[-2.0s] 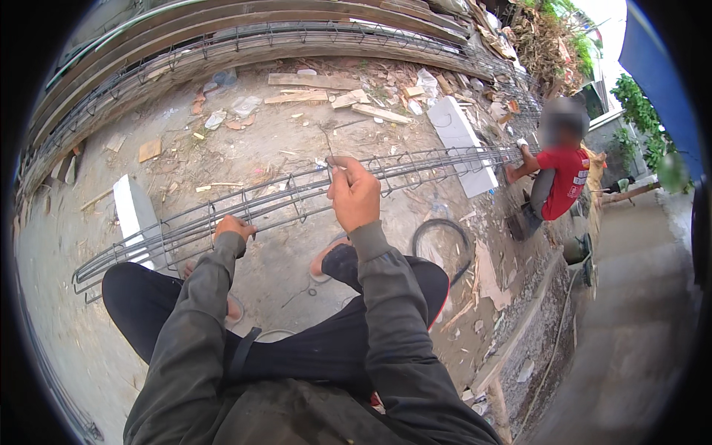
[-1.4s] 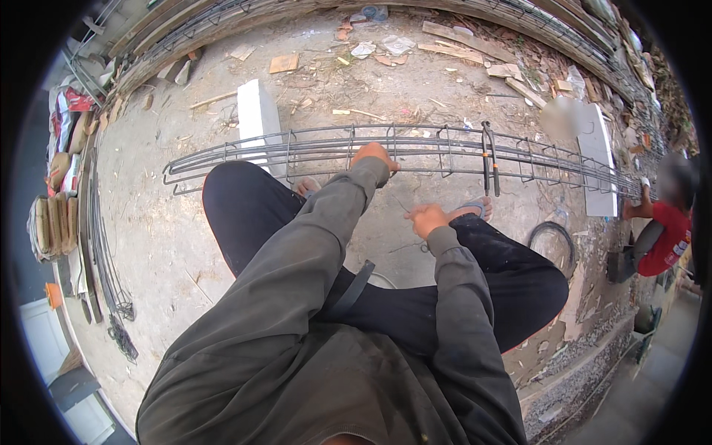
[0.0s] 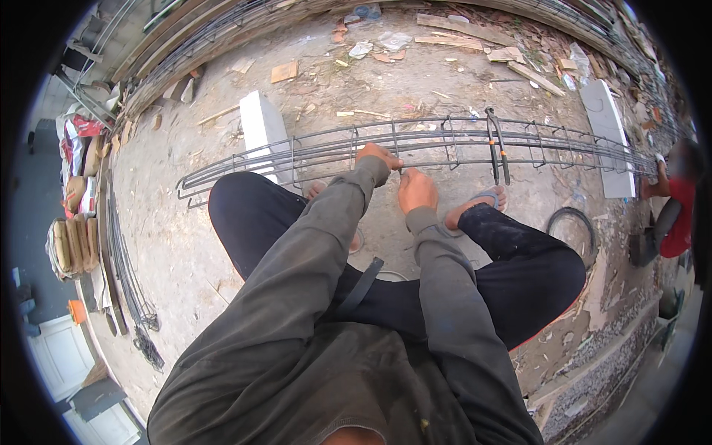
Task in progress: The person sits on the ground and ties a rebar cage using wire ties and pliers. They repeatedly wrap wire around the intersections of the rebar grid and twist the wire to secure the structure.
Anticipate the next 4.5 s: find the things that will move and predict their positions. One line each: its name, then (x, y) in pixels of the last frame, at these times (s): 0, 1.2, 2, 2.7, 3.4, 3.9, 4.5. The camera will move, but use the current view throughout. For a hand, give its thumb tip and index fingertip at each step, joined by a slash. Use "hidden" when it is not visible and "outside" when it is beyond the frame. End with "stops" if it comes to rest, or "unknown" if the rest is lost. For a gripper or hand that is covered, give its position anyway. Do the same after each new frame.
pliers with orange and black handles: (496, 146) (496, 146) (496, 146) (496, 146) (495, 136) (488, 156) (427, 200)
right hand: (406, 176)/(408, 178) (412, 177)/(416, 163) (401, 155)/(400, 174) (411, 171)/(413, 177) (489, 150)/(502, 144) (486, 150)/(480, 160) (435, 223)/(438, 219)

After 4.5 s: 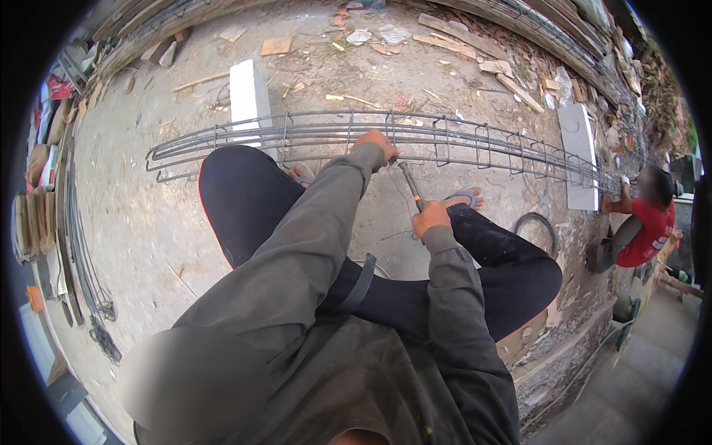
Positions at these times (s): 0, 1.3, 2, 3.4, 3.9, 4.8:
right hand: (420, 216)/(422, 213) (406, 208)/(416, 202) (416, 205)/(428, 205) (400, 212)/(411, 226) (423, 207)/(436, 198) (412, 206)/(420, 207)

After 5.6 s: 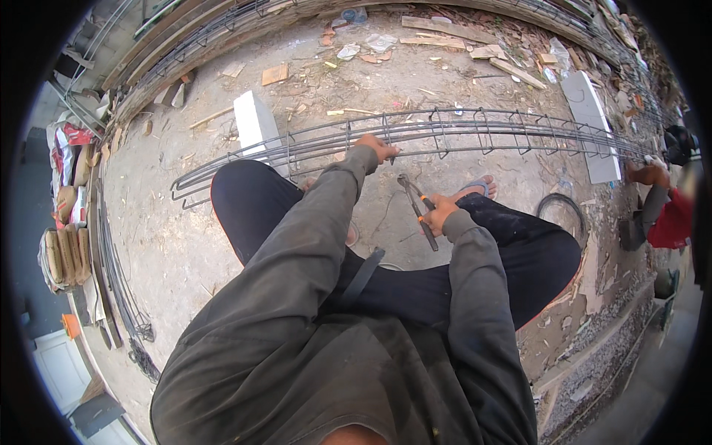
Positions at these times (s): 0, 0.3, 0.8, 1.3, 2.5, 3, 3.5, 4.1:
pliers with orange and black handles: (419, 209) (445, 191) (453, 130) stops
thin wire tie: hidden hidden (387, 207) (387, 207) (406, 135) (384, 170) (409, 176) (517, 86)
left hand: (399, 154)/(386, 157) (400, 166)/(385, 157) (396, 164)/(386, 157) (348, 84)/(344, 76) (404, 133)/(399, 140) (392, 159)/(385, 162) (408, 147)/(395, 150) (346, 128)/(331, 136)
right hand: (425, 215)/(427, 208) (448, 199)/(451, 191) (445, 146)/(458, 139) (384, 205)/(393, 194) (412, 145)/(412, 129) (396, 162)/(396, 157) (412, 158)/(414, 152) (511, 92)/(505, 88)

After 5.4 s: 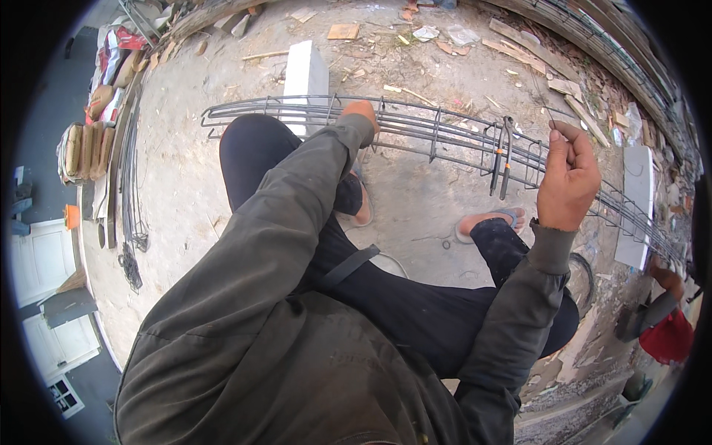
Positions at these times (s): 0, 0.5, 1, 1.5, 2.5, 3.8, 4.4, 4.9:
thin wire tie: (550, 117) (572, 117) (556, 114) (527, 116) (538, 134) (527, 116) (459, 125) (400, 127)
white rectangular block: (306, 87) (306, 87) (306, 87) (306, 87) (305, 137) (307, 89) stops
left hand: (374, 127)/(365, 121) (400, 141)/(391, 130) (405, 149)/(406, 145) (398, 149)/(400, 144) (305, 207)/(268, 193) (267, 202)/(249, 186) (422, 112)/(422, 102) (396, 97)/(386, 112)
right hand: (559, 133)/(555, 127) (576, 140)/(576, 123) (566, 136)/(564, 121) (537, 135)/(534, 119) (538, 139)/(534, 138) (527, 131)/(521, 123) (484, 147)/(478, 143) (426, 166)/(413, 152)

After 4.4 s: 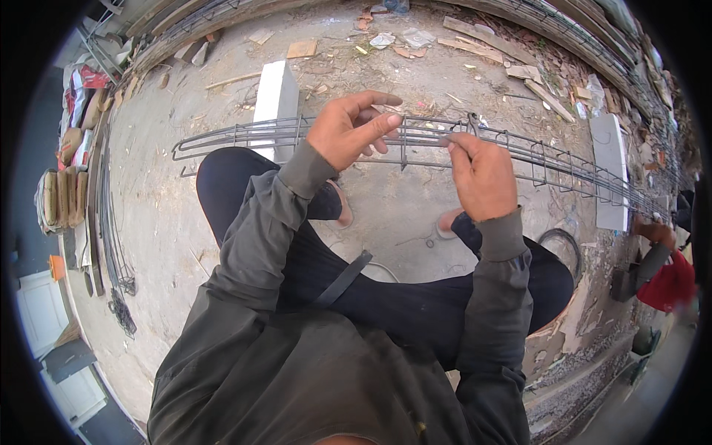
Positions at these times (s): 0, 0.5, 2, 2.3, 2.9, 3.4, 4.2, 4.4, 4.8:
thin wire tie: (428, 129) (373, 139) (409, 126) (407, 121) (411, 116) (411, 118) (410, 122) stops
left hand: (392, 122)/(391, 112) (366, 111)/(357, 127) (405, 120)/(394, 124) (407, 120)/(402, 117) stops
right hand: (455, 146)/(449, 143) (403, 173)/(389, 162) (409, 133)/(412, 129) (413, 130)/(416, 126) (420, 103)/(419, 97) (421, 122)/(418, 112) (419, 128)/(419, 120) (423, 126)/(426, 119) (421, 133)/(428, 130)

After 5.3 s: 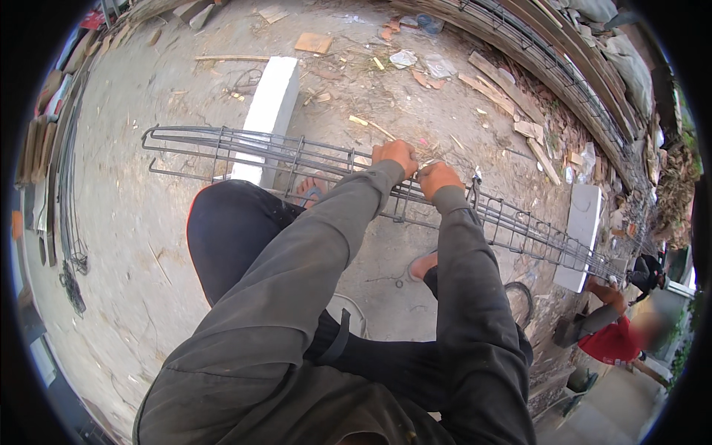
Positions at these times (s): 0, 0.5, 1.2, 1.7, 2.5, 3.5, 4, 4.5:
pliers with orange and black handles: (474, 196) (474, 196) (474, 196) (478, 222) (557, 287) (513, 249) (588, 344) (586, 322)
thin wire tie: (417, 170) (417, 162) (429, 157) hidden hidden hidden hidden hidden
left hand: (413, 164)/(410, 163) (414, 168)/(411, 163) (418, 169)/(407, 164) (406, 155)/(392, 143) (398, 219)/(381, 214) (398, 208)/(387, 202) (400, 158)/(401, 143) (399, 164)/(406, 154)
right hand: (424, 178)/(424, 175) (429, 161)/(430, 162) (456, 134)/(457, 135) (450, 226)/(468, 222) (523, 242)/(529, 236) (468, 223)/(479, 201) (595, 304)/(593, 283) (594, 302)/(586, 278)

